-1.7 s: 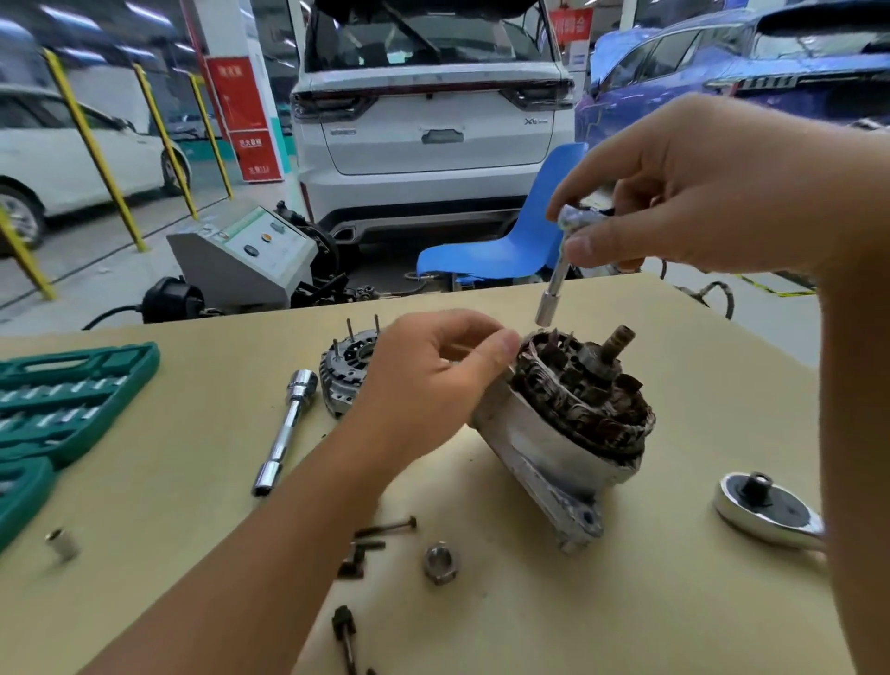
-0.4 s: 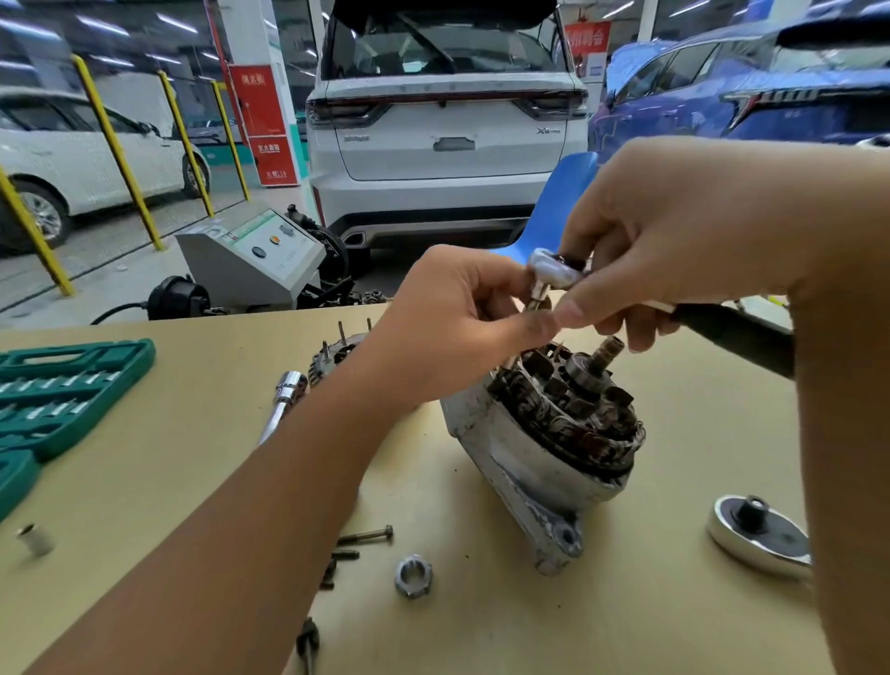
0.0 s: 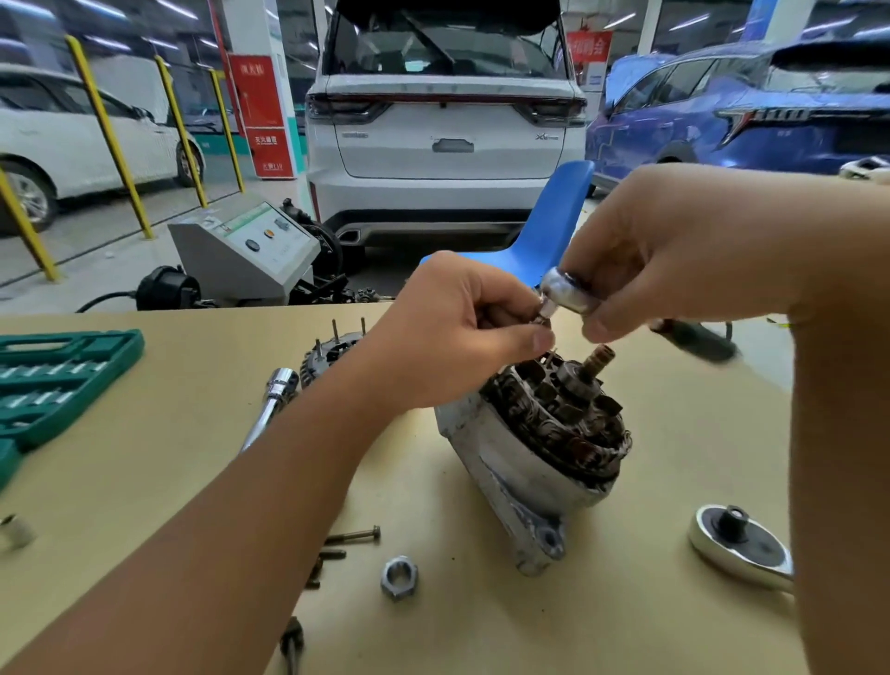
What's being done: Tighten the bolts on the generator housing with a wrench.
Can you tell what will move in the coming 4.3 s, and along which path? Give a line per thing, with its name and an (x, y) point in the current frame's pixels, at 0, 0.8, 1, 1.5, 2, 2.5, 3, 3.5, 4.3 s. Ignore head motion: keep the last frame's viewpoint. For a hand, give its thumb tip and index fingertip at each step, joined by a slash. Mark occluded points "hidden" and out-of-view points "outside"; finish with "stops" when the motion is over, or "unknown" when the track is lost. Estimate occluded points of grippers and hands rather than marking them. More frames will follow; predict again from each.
small ratchet wrench with dark green handle: (570, 292) (559, 296) (551, 324) (542, 290) (559, 307) (580, 333) (574, 346) (570, 355) (540, 376)
left hand: (540, 342)/(539, 336) (538, 341)/(525, 346) (523, 372)/(515, 366) (514, 412)/(480, 397) (509, 416)/(496, 406) (525, 406)/(532, 392) (521, 400)/(507, 401) (538, 385)/(491, 396) (507, 387)/(492, 392)
right hand: (561, 336)/(557, 315) (548, 339)/(573, 329) (545, 369)/(565, 338) (541, 333)/(548, 300) (559, 342)/(561, 305) (572, 387)/(562, 325) (568, 398)/(552, 334) (550, 407)/(582, 371) (512, 410)/(534, 370)

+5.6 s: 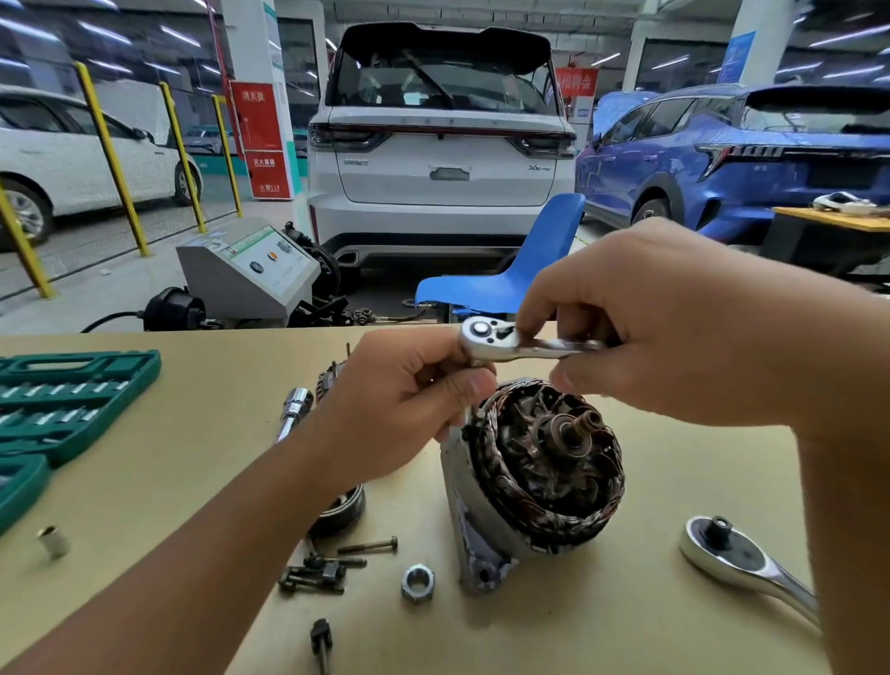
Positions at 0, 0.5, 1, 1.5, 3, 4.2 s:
small ratchet wrench with dark green handle: (512, 344) (519, 386) (532, 376) (508, 368) (526, 371) (509, 357)
left hand: (481, 373)/(484, 377) (503, 412)/(480, 413) (528, 397)/(494, 400) (509, 398)/(489, 402) (499, 412)/(490, 409) (503, 390)/(496, 395)
right hand: (542, 376)/(518, 343) (574, 366)/(512, 374) (554, 369)/(522, 366) (525, 360)/(554, 360) (537, 416)/(536, 393) (544, 352)/(538, 348)

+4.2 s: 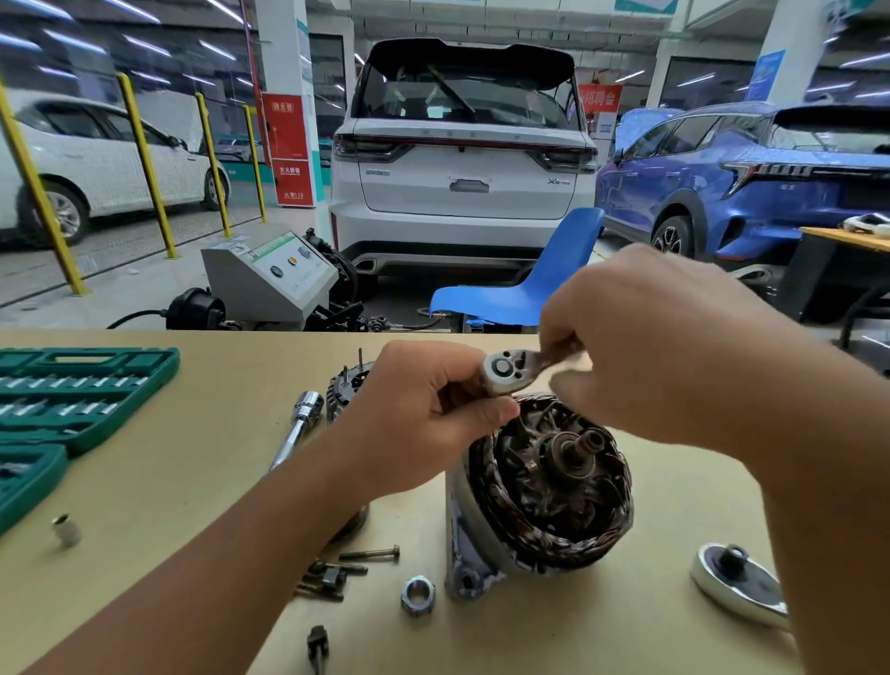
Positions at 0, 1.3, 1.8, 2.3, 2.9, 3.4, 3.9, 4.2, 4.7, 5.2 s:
small ratchet wrench with dark green handle: (519, 369) (525, 385) (519, 369) (534, 398) (519, 387) (535, 378) (513, 370) (514, 371) (522, 386) (505, 366)
left hand: (511, 402)/(504, 407) (519, 395)/(515, 398) (510, 403)/(502, 416) (515, 403)/(512, 407) (516, 404)/(502, 415) (510, 402)/(508, 407) (508, 397)/(488, 410) (510, 401)/(501, 410) (515, 400)/(527, 403) (509, 398)/(492, 409)
right hand: (555, 365)/(549, 362) (551, 420)/(572, 420) (571, 362)/(541, 347) (540, 430)/(568, 404) (524, 403)/(547, 396) (551, 402)/(564, 393) (542, 354)/(540, 353) (549, 353)/(536, 341) (538, 399)/(569, 387) (528, 354)/(521, 343)

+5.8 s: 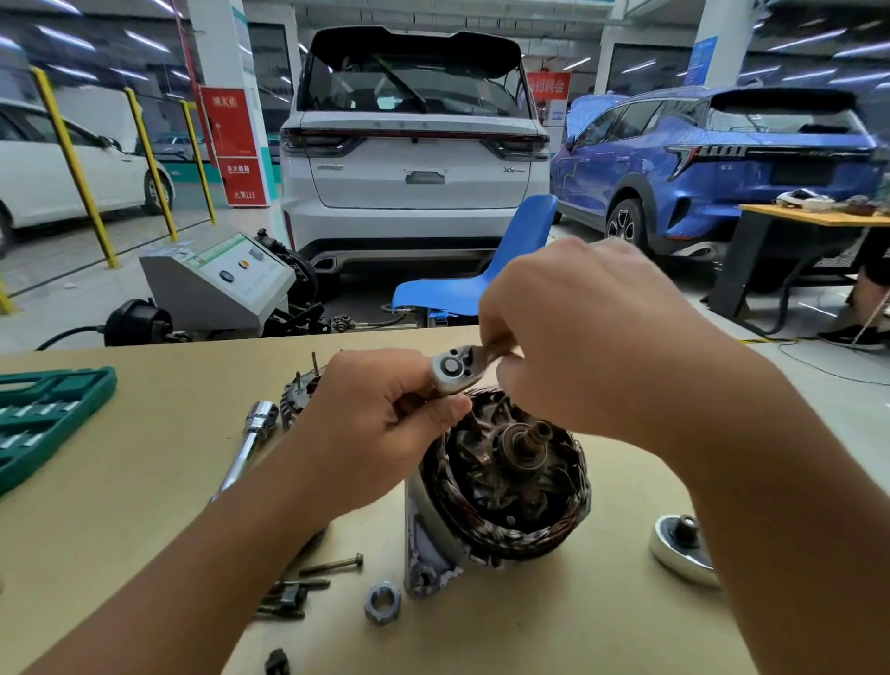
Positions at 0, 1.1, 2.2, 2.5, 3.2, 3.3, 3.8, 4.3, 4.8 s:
small ratchet wrench with dark green handle: (466, 365) (471, 376) (459, 366) (456, 363) (473, 333) (463, 292) (456, 307) (463, 345) (493, 324)
left hand: (462, 390)/(440, 413) (456, 394)/(461, 402) (454, 397)/(453, 404) (452, 395)/(456, 399) (433, 406)/(441, 391) (422, 422)/(432, 401) (426, 425)/(436, 408) (425, 423)/(433, 408) (434, 496)/(451, 385)
right hand: (490, 349)/(491, 344) (463, 422)/(519, 404) (492, 373)/(490, 372) (482, 378)/(488, 383) (476, 366)/(501, 357) (468, 329)/(494, 323) (461, 344)/(487, 334) (467, 379)/(498, 369) (481, 365)/(503, 349)

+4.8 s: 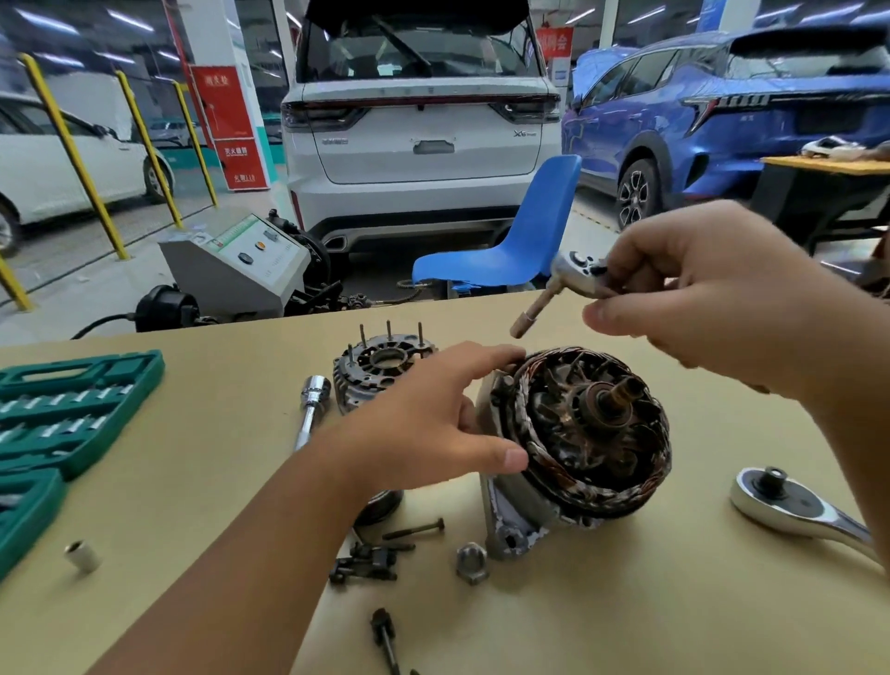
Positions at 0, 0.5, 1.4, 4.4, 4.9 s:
small ratchet wrench with dark green handle: (583, 276) (589, 312) (584, 327) (587, 367) (579, 357)
generator housing with rotor and copper windings: (572, 443) (560, 477) (580, 499) stops
left hand: (519, 456)/(521, 346) (508, 443)/(511, 412) (563, 383)/(554, 388) (554, 398)/(544, 409) (544, 404)/(546, 416)
right hand: (571, 319)/(594, 301) (582, 326)/(545, 296) (577, 353)/(569, 337) unknown

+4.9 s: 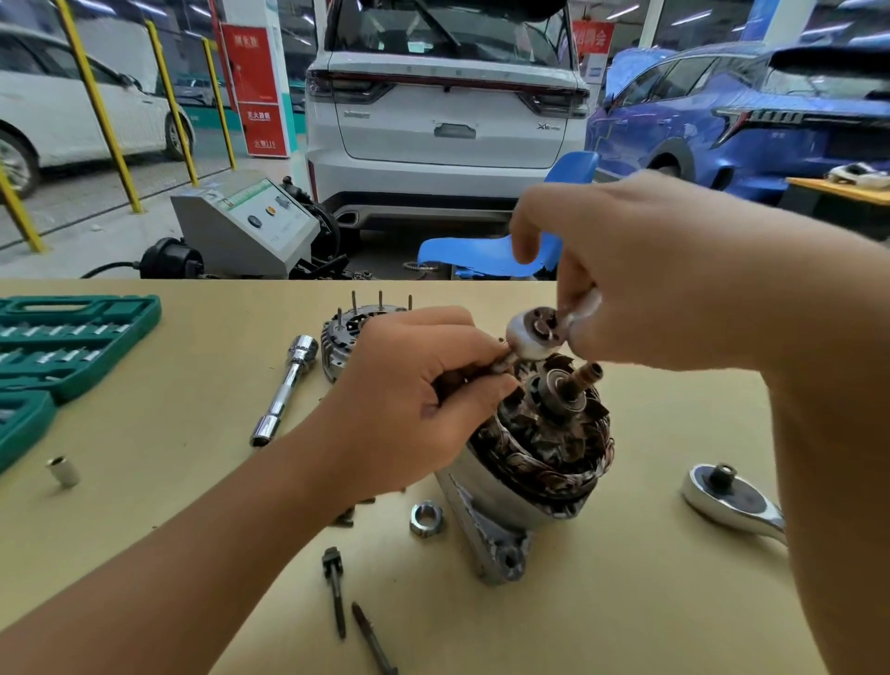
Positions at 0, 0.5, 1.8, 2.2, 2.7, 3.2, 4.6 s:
small ratchet wrench with dark green handle: (542, 331) (526, 344) (530, 327) (510, 317) (515, 203) (522, 205) (531, 327)
left hand: (505, 372)/(504, 382) (501, 374)/(490, 388) (505, 359)/(487, 381) (494, 388)/(485, 349) (459, 398)/(464, 388) (456, 409)/(452, 390) (500, 365)/(473, 383)

